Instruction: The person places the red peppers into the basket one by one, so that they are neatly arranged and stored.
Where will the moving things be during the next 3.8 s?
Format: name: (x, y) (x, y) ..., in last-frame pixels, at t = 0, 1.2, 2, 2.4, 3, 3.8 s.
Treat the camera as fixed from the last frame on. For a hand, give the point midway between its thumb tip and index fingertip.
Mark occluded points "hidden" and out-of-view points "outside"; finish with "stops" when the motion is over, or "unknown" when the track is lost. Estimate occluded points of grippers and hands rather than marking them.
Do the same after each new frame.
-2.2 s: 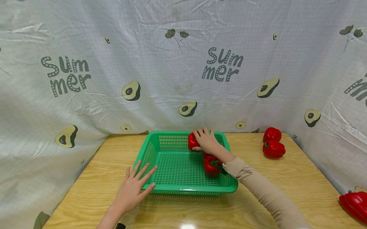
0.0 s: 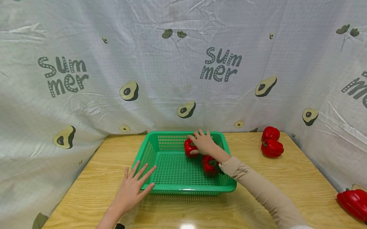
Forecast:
right hand: (186, 144) (210, 151) (233, 150) (247, 151) (261, 149) (262, 149)

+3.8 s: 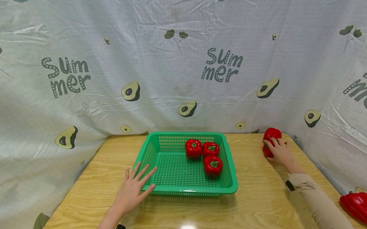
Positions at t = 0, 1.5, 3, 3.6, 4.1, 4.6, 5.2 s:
red bell pepper: (272, 149) (255, 148) (222, 148) (206, 155) (198, 159) (194, 157) (194, 162)
right hand: (262, 149) (248, 147) (213, 148) (198, 158) (190, 165) (187, 161) (188, 165)

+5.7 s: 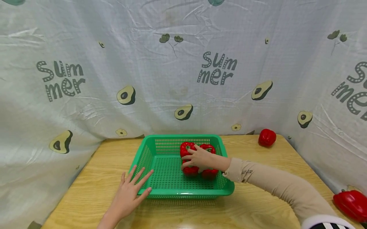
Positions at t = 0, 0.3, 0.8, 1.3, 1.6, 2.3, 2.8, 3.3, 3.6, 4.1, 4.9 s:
red bell pepper: (267, 137) (267, 137) (267, 137) (267, 137) (267, 137) (266, 138) (266, 138) (265, 139) (265, 140) (264, 143) (265, 147)
right hand: (187, 171) (187, 170) (197, 163) (224, 147) (238, 143) (262, 134) (263, 133) (263, 136) (263, 138) (261, 144) (260, 145)

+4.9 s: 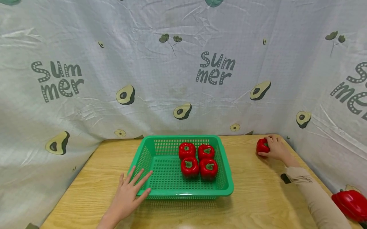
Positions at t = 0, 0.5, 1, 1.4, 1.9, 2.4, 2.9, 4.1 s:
red bell pepper: (264, 147) (262, 148) (256, 147) (246, 146) (230, 145) (216, 145) (200, 147) (171, 147)
right hand: (259, 146) (257, 147) (250, 146) (240, 146) (223, 145) (208, 146) (192, 149) (165, 148)

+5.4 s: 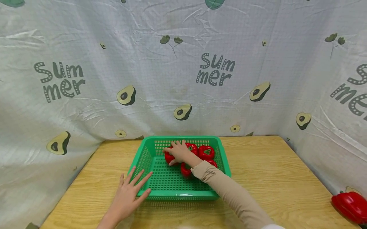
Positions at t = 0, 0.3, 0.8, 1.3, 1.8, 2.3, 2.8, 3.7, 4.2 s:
right hand: (163, 158) (166, 157) (166, 156) (166, 155) (166, 155) (169, 154) (178, 152) (223, 166) (248, 174)

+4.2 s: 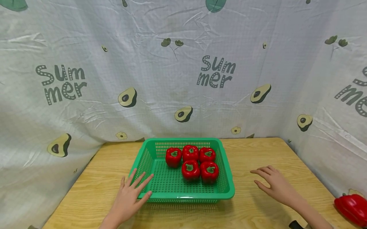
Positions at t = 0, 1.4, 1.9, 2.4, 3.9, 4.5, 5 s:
red bell pepper: (352, 209) (352, 209) hidden hidden (255, 162) (225, 148) (201, 149)
right hand: (250, 177) (326, 184) unknown

